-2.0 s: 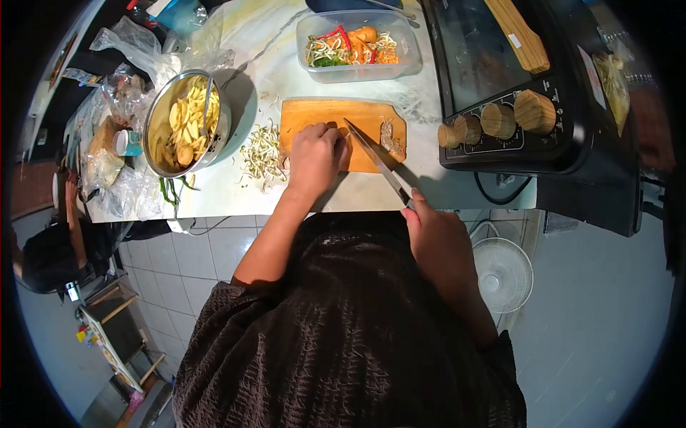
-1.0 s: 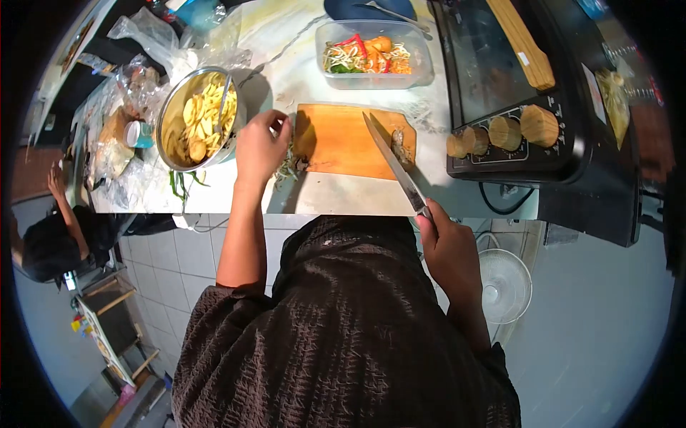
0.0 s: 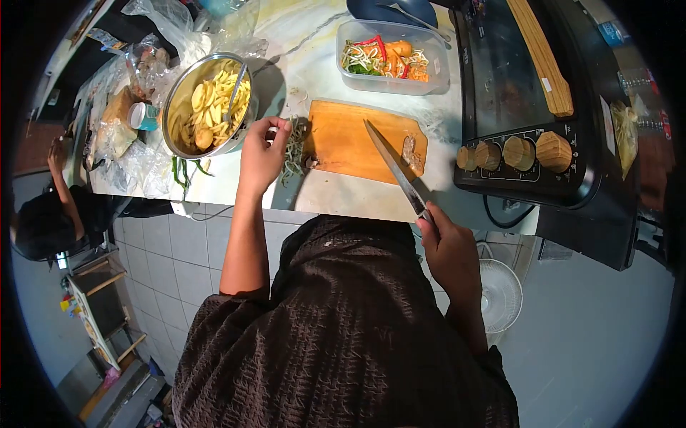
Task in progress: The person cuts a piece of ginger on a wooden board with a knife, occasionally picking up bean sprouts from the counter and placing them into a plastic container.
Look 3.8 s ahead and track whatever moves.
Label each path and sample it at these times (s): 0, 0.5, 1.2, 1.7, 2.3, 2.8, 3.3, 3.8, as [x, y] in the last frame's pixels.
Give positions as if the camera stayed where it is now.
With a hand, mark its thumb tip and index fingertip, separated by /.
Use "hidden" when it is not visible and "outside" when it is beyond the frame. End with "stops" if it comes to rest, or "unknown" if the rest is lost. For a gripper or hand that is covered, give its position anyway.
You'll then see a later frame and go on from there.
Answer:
kitchen knife: [400, 175] [418, 180] [421, 190] [415, 189] [433, 193] [413, 178] [401, 175] [400, 179]
bean sprout: [279, 129] [341, 126] [376, 141] [374, 138] hidden hidden hidden hidden
left hand: [286, 122]/[284, 125] [340, 119]/[342, 115] [370, 136]/[363, 136] [372, 135]/[364, 135] [366, 79]/[353, 79] [310, 101]/[302, 100] [297, 118]/[290, 117] [289, 110]/[285, 112]
right hand: [421, 219]/[428, 203] [435, 225]/[441, 214] [435, 232]/[439, 221] [430, 229]/[437, 218] [440, 240]/[452, 227] [430, 225]/[438, 210] [418, 222]/[428, 205] [419, 224]/[428, 209]

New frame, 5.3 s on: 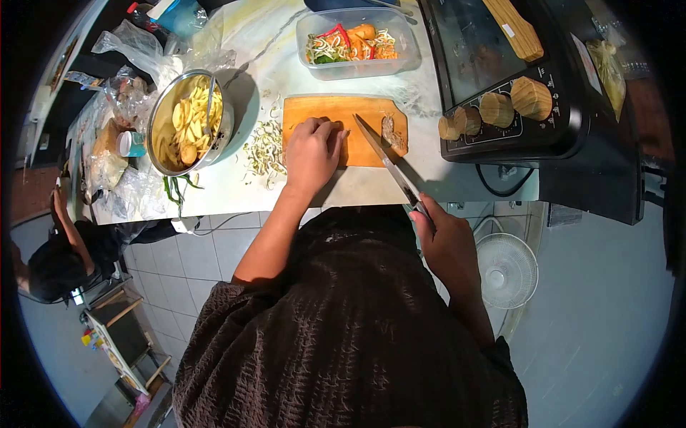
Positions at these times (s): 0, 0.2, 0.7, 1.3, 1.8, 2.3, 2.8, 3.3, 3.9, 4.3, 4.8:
kitchen knife: [391, 168] [387, 171] [383, 172] [379, 169] [412, 164] [393, 158] [390, 153] [386, 158] [383, 168] [383, 166] [422, 172]
bean sprout: hidden hidden hidden hidden hidden hidden [261, 111] [333, 120] [337, 124] [337, 124] [316, 64]
left hand: [340, 132]/[336, 126] [339, 133]/[334, 129] [337, 132]/[334, 129] [337, 131]/[333, 129] [305, 29]/[293, 16] [270, 108]/[265, 110] [262, 108]/[257, 107] [331, 120]/[329, 115] [338, 127]/[332, 121] [339, 127]/[331, 121] [320, 60]/[311, 61]
right hand: [414, 211]/[422, 197] [410, 213]/[418, 198] [407, 212]/[413, 194] [397, 213]/[408, 194] [430, 212]/[438, 196] [417, 203]/[423, 186] [415, 198]/[422, 180] [413, 200]/[420, 182] [411, 208]/[418, 193] [408, 205]/[418, 186] [443, 214]/[453, 203]

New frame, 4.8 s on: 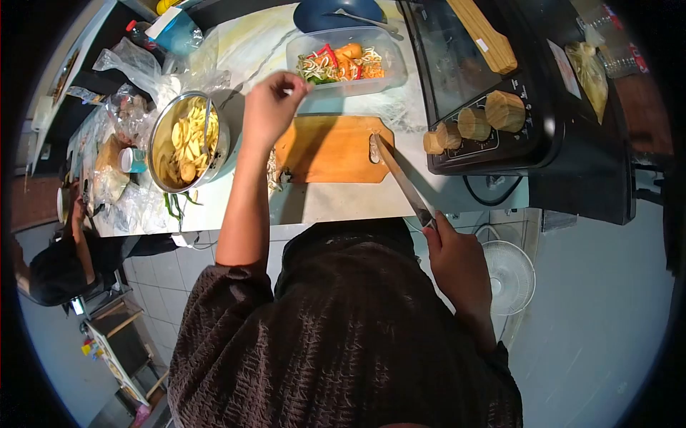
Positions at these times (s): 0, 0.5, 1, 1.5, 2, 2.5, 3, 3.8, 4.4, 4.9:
kitchen knife: [406, 186] [385, 178] [378, 181] [359, 180] [341, 182] [342, 181] [348, 183] [378, 182] [357, 184] [354, 182]
bean sprout: hidden hidden hidden hidden hidden hidden [244, 167] [316, 142] stops
left hand: [308, 82]/[300, 83] [268, 113]/[259, 110] [263, 130]/[260, 123] [253, 161]/[249, 160] [244, 173]/[241, 171] [247, 170]/[244, 175] [241, 161]/[245, 164] [315, 149]/[314, 144] [314, 150]/[308, 148] [315, 152]/[310, 148]
right hand: [427, 226]/[438, 215] [409, 219]/[417, 206] [405, 221]/[412, 206] [391, 217]/[399, 200] [377, 219]/[381, 197] [376, 216]/[382, 195] [384, 217]/[387, 193] [402, 221]/[411, 203] [383, 218]/[388, 202] [380, 215]/[386, 199]

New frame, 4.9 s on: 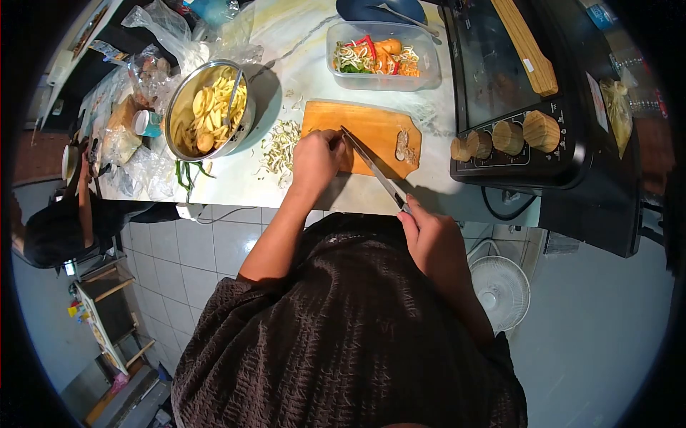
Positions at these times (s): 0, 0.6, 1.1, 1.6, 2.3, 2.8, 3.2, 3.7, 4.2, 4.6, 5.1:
kitchen knife: [381, 175] [420, 183] [415, 172] [380, 172] [382, 170] [403, 174] [392, 180] [394, 178] [427, 175] [408, 169] [398, 168]
bean sprout: [342, 135] [332, 106] hidden hidden hidden hidden hidden hidden hidden hidden hidden
bean sprout: hidden hidden hidden hidden [282, 128] [354, 138] [353, 139] [351, 139] hidden hidden hidden
left hand: [342, 140]/[337, 135] [331, 108]/[325, 109] [299, 68]/[295, 67] [285, 145]/[285, 140] [284, 130]/[284, 114] [352, 136]/[346, 137] [348, 136]/[341, 134] [347, 135]/[339, 133] [335, 50]/[308, 34] [287, 129]/[285, 123] [290, 133]/[292, 126]
right hand: [402, 213]/[409, 198] [432, 225]/[445, 214] [433, 218]/[442, 206] [410, 213]/[415, 197] [411, 213]/[417, 194] [426, 219]/[434, 203] [414, 221]/[421, 208] [410, 227]/[421, 208] [443, 222]/[451, 209] [426, 212]/[436, 194] [422, 212]/[428, 194]

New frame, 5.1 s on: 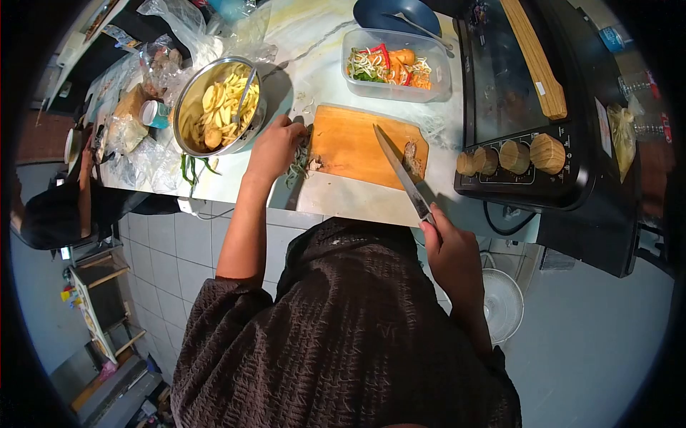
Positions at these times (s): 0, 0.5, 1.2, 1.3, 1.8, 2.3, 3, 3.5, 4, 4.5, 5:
kitchen knife: [405, 179] [402, 179] [400, 182] [401, 182] [425, 190] [414, 194] [408, 192] [430, 180] [434, 192] [400, 187] [392, 187]
bean sprout: hidden hidden [295, 123] [305, 125] [361, 133] [371, 146] [367, 143] [354, 115] [367, 61] hidden hidden
left hand: [299, 136]/[302, 129] [298, 139]/[304, 134] [292, 126]/[297, 116] [300, 127]/[307, 117] [361, 132]/[361, 126] [367, 146]/[364, 137] [359, 144]/[357, 135] [353, 118]/[343, 112] [368, 60]/[361, 53] [300, 119]/[300, 112] [289, 136]/[288, 131]
right hand: [426, 223]/[433, 207] [423, 222]/[429, 205] [418, 222]/[426, 206] [419, 222]/[426, 205] [440, 234]/[448, 219] [431, 234]/[435, 221] [426, 231]/[431, 219] [437, 223]/[445, 212] [446, 236]/[453, 221] [424, 228]/[428, 209] [415, 227]/[420, 213]

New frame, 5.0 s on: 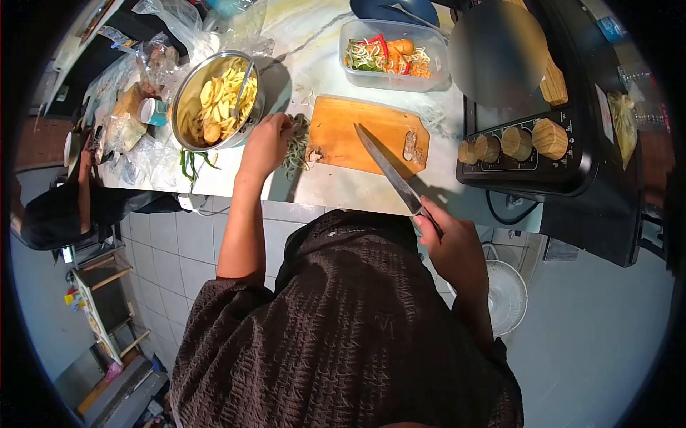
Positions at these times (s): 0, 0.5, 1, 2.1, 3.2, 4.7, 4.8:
kitchen knife: [393, 175] [405, 177] [415, 181] [403, 175] [427, 183] [394, 181] [394, 180]
bean sprout: hidden [316, 120] [370, 129] [364, 131] hidden hidden hidden
left hand: [288, 128]/[287, 123] [317, 119]/[319, 111] [369, 130]/[363, 124] [362, 131]/[359, 128] [315, 67]/[306, 59] [282, 130]/[285, 125] [282, 131]/[286, 124]
right hand: [418, 216]/[422, 202] [427, 215]/[431, 203] [432, 221]/[438, 208] [419, 215]/[426, 199] [444, 229]/[450, 214] [422, 222]/[426, 202] [422, 223]/[427, 203]

